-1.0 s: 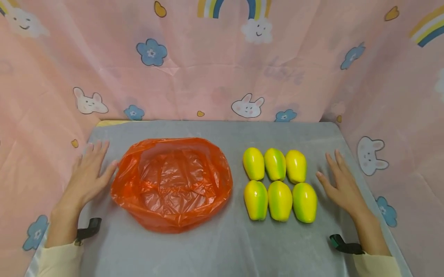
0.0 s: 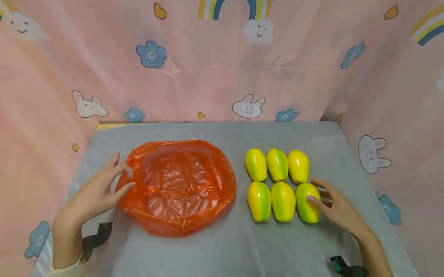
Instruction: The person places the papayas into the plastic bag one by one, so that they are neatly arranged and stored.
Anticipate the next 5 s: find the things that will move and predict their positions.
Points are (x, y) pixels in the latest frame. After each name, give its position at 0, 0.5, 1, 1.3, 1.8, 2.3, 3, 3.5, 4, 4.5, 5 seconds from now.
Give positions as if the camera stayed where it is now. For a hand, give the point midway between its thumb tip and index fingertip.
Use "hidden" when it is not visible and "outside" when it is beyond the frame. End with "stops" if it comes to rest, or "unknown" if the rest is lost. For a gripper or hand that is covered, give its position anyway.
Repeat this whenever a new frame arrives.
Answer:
yellow-green papaya: (308, 203) (308, 202) (308, 201) (308, 198) (299, 185) (265, 171) (224, 164) (200, 161) (183, 163) (166, 166) (160, 169)
left hand: (144, 179) (150, 179) (149, 178) (147, 175) (147, 171) (152, 171) stops
right hand: (315, 186) (313, 191) (313, 190) (313, 187) (307, 176) (273, 163) (231, 154) (207, 152) (189, 155) (173, 158) (165, 160)

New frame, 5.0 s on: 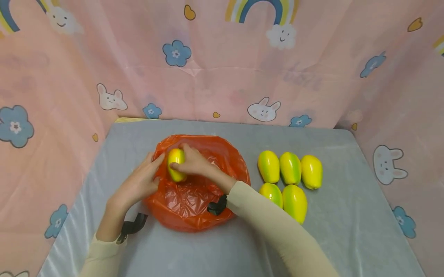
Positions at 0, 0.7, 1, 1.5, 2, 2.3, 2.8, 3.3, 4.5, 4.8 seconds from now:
right hand: (181, 156) (181, 156) (181, 158) (189, 157) (211, 154) (229, 155) (255, 162) (280, 170) (299, 191) (299, 193)

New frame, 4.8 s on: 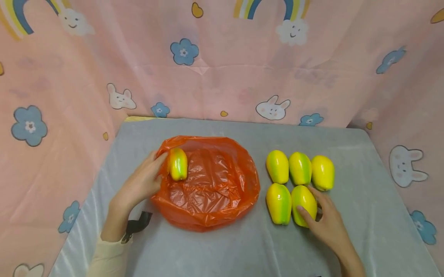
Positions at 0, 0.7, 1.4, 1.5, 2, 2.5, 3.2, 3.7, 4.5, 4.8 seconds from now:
yellow-green papaya: (304, 205) (307, 204) (306, 191) (302, 187) (285, 181) (267, 168) (235, 162) (216, 160) (197, 162) (194, 162)
right hand: (308, 194) (313, 195) (313, 181) (311, 178) (293, 174) (275, 162) (242, 155) (224, 153) (204, 154) (201, 155)

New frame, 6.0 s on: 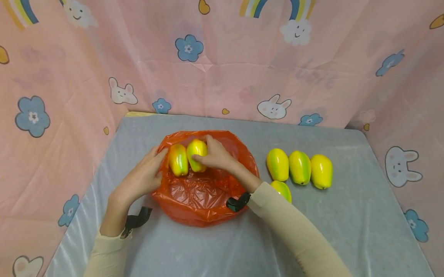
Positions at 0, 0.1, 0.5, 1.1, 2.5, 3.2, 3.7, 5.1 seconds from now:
yellow-green papaya: (281, 192) (281, 192) (281, 192) (281, 192) (281, 192) (281, 192) (281, 192) (286, 200)
right hand: (204, 148) (204, 148) (205, 151) (206, 150) (224, 158) (251, 161) (265, 166) (286, 187)

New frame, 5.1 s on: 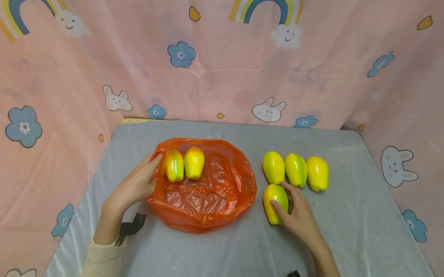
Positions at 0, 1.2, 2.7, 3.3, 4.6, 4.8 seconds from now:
yellow-green papaya: (275, 204) (275, 204) (255, 173) (242, 168) (224, 164) (220, 163)
right hand: (281, 190) (281, 192) (264, 167) (252, 162) (232, 157) (230, 156)

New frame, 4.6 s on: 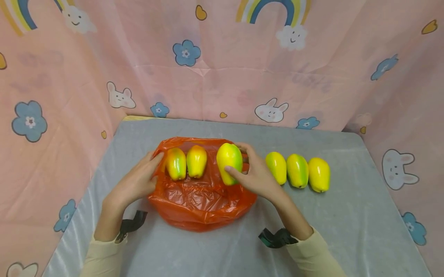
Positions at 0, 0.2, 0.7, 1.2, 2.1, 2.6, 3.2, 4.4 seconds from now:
yellow-green papaya: (230, 163) (227, 162) (221, 162) (217, 160) (216, 162) stops
right hand: (235, 156) (233, 155) (228, 154) (223, 152) (223, 154) (225, 154) (224, 155) (246, 151)

